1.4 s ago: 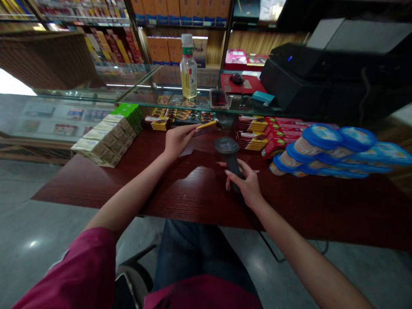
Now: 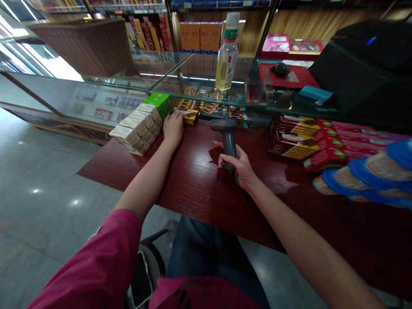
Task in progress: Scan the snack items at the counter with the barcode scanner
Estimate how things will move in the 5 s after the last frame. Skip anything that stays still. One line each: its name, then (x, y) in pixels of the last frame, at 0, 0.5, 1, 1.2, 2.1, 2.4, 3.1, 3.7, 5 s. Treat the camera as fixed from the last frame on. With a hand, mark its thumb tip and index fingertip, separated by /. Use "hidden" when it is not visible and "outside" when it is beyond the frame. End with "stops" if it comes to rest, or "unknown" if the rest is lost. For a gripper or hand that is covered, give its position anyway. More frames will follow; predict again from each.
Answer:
gray handheld barcode scanner: (227, 136) (222, 144) (224, 146) (248, 153) (312, 185) (252, 155) (218, 148) (233, 140) (270, 144)
flat yellow and maroon snack packet: (187, 112) (206, 123) (207, 125) (216, 122) (293, 136) hidden hidden hidden hidden
flat yellow and maroon snack packet: hidden hidden hidden hidden (191, 114) (191, 114) (206, 123) (211, 124) hidden
left hand: (183, 122)/(187, 115) (199, 120)/(201, 119) (200, 123)/(202, 121) (210, 121)/(213, 119) (251, 137)/(265, 126) (181, 120)/(186, 106) (199, 119)/(199, 122) (205, 124)/(206, 124) (213, 126)/(222, 107)
right hand: (219, 154)/(220, 144) (218, 168)/(221, 150) (220, 171)/(223, 152) (241, 176)/(246, 159) (296, 205)/(294, 192) (247, 174)/(243, 166) (215, 169)/(217, 155) (224, 160)/(229, 149) (257, 164)/(262, 151)

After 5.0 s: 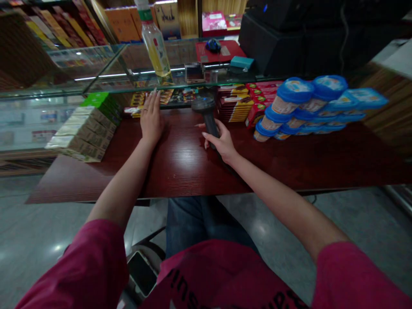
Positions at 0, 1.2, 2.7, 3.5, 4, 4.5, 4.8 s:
gray handheld barcode scanner: (207, 113) (166, 124) (245, 132) (183, 114) (184, 115) (175, 124) (174, 127)
flat yellow and maroon snack packet: (133, 111) (148, 113) (240, 99) hidden hidden hidden hidden
flat yellow and maroon snack packet: hidden hidden (139, 113) (139, 113) (151, 118) stops
left hand: (162, 112)/(164, 92) (140, 109)/(143, 110) (236, 103)/(241, 101) (139, 120)/(137, 105) (153, 124)/(152, 111) (147, 109)/(153, 118) (149, 110)/(155, 122)
right hand: (201, 132)/(206, 122) (170, 142)/(171, 132) (241, 145)/(243, 139) (181, 131)/(184, 120) (181, 133)/(184, 123) (178, 143)/(178, 130) (178, 147)/(177, 132)

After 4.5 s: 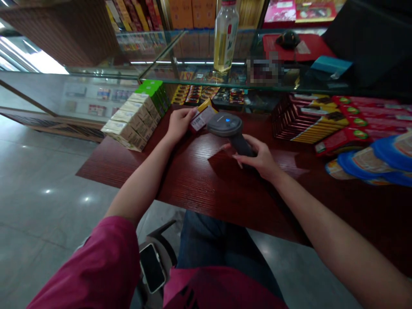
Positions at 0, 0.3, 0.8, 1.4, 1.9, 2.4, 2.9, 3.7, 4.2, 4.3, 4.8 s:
gray handheld barcode scanner: (231, 132) (227, 135) (245, 129) (316, 172) (325, 171) (243, 159) (186, 168) (279, 150) (292, 153) (289, 155) (264, 162)
flat yellow and maroon snack packet: (202, 115) (204, 117) (207, 120) (321, 104) (327, 110) hidden hidden hidden hidden hidden hidden
cream and green drink carton: (120, 136) (120, 136) (120, 136) (120, 136) (120, 136) (120, 136) (125, 133) (210, 122) (243, 127) (243, 126) (237, 122)
left hand: (197, 105)/(198, 115) (200, 107)/(200, 121) (207, 116)/(206, 118) (304, 117)/(326, 112) (306, 121)/(328, 100) (133, 130)/(93, 100) (141, 143)/(118, 128) (217, 127)/(205, 113) (237, 137)/(239, 113) (242, 134)/(241, 118) (237, 118)/(231, 118)
right hand: (231, 157)/(231, 139) (228, 160)/(227, 140) (240, 152)/(240, 137) (315, 199)/(309, 172) (324, 200)/(313, 178) (240, 177)/(234, 162) (185, 189)/(183, 175) (269, 168)/(267, 157) (284, 170)/(279, 164) (281, 174)/(277, 168) (261, 186)/(261, 167)

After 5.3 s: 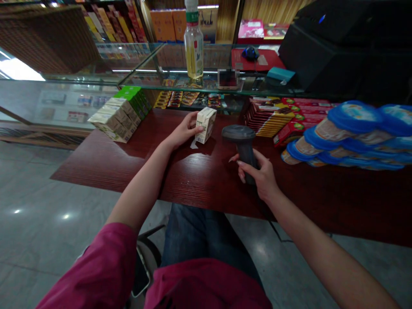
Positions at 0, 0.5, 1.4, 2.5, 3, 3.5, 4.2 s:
gray handheld barcode scanner: (243, 145) (256, 137) (292, 151) (296, 151) (286, 148) (220, 140) (231, 139)
cream and green drink carton: (205, 124) (203, 124) (275, 125) (280, 123) (279, 130) stops
cream and green drink carton: (106, 126) (106, 126) (106, 126) (106, 126) (106, 126) (109, 125) (181, 121)
left hand: (207, 128)/(204, 115) (204, 134)/(199, 120) (259, 139)/(260, 135) (264, 137)/(262, 138) (228, 136)/(229, 132) (122, 129)/(91, 120) (195, 127)/(174, 113)
right hand: (236, 160)/(237, 157) (245, 153)/(250, 147) (279, 170)/(282, 158) (284, 167)/(283, 158) (277, 159)/(274, 154) (216, 153)/(217, 147) (224, 156)/(226, 147)

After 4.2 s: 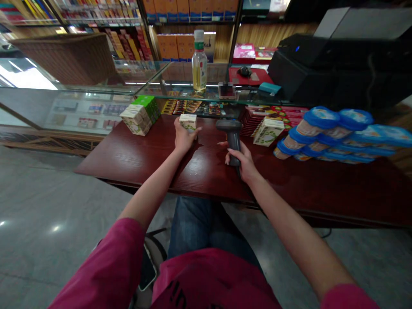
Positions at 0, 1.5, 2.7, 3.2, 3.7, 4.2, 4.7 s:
gray handheld barcode scanner: (232, 136) (222, 132) (258, 117) (245, 121) (249, 121) (228, 134) (218, 140)
cream and green drink carton: (188, 124) (203, 115) (228, 129) (243, 129) (257, 129) (253, 129) (253, 129)
left hand: (200, 130)/(182, 118) (204, 114)/(202, 124) (222, 135)/(218, 129) unknown
right hand: (227, 149)/(228, 143) (218, 147)/(220, 139) (245, 134)/(252, 123) (236, 141)/(240, 127) (239, 137)/(240, 129) (224, 146)/(223, 141) (216, 153)/(214, 149)

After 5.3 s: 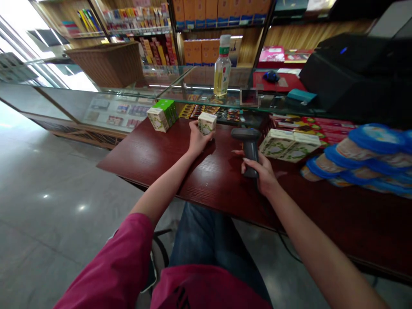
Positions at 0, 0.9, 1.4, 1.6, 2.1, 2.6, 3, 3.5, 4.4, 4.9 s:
gray handheld barcode scanner: (248, 145) (239, 149) (233, 153) (243, 147) (251, 144) (324, 162) (378, 179) (370, 178) (213, 139) (218, 138)
cream and green drink carton: (207, 124) (211, 130) (211, 132) (208, 135) (208, 135) (270, 159) (305, 160) (306, 158) (297, 154) (297, 154)
cream and green drink carton: (156, 119) (156, 119) (156, 119) (156, 119) (156, 119) (156, 119) (156, 119) (156, 119) (157, 118) (167, 124)
left hand: (213, 133)/(201, 121) (212, 126)/(206, 126) (210, 127)/(207, 126) (206, 136)/(206, 130) (204, 141)/(196, 131) (257, 161)/(256, 150) (282, 159)/(287, 146) (284, 161)/(283, 160) (167, 124)/(144, 111) (167, 127)/(159, 125)
right hand: (242, 157)/(242, 152) (233, 166)/(236, 158) (229, 169)/(231, 158) (236, 161)/(239, 158) (242, 159)/(246, 153) (300, 180)/(316, 166) (337, 192)/(366, 181) (335, 192)/(359, 180) (207, 154)/(212, 144) (213, 149)/(216, 147)

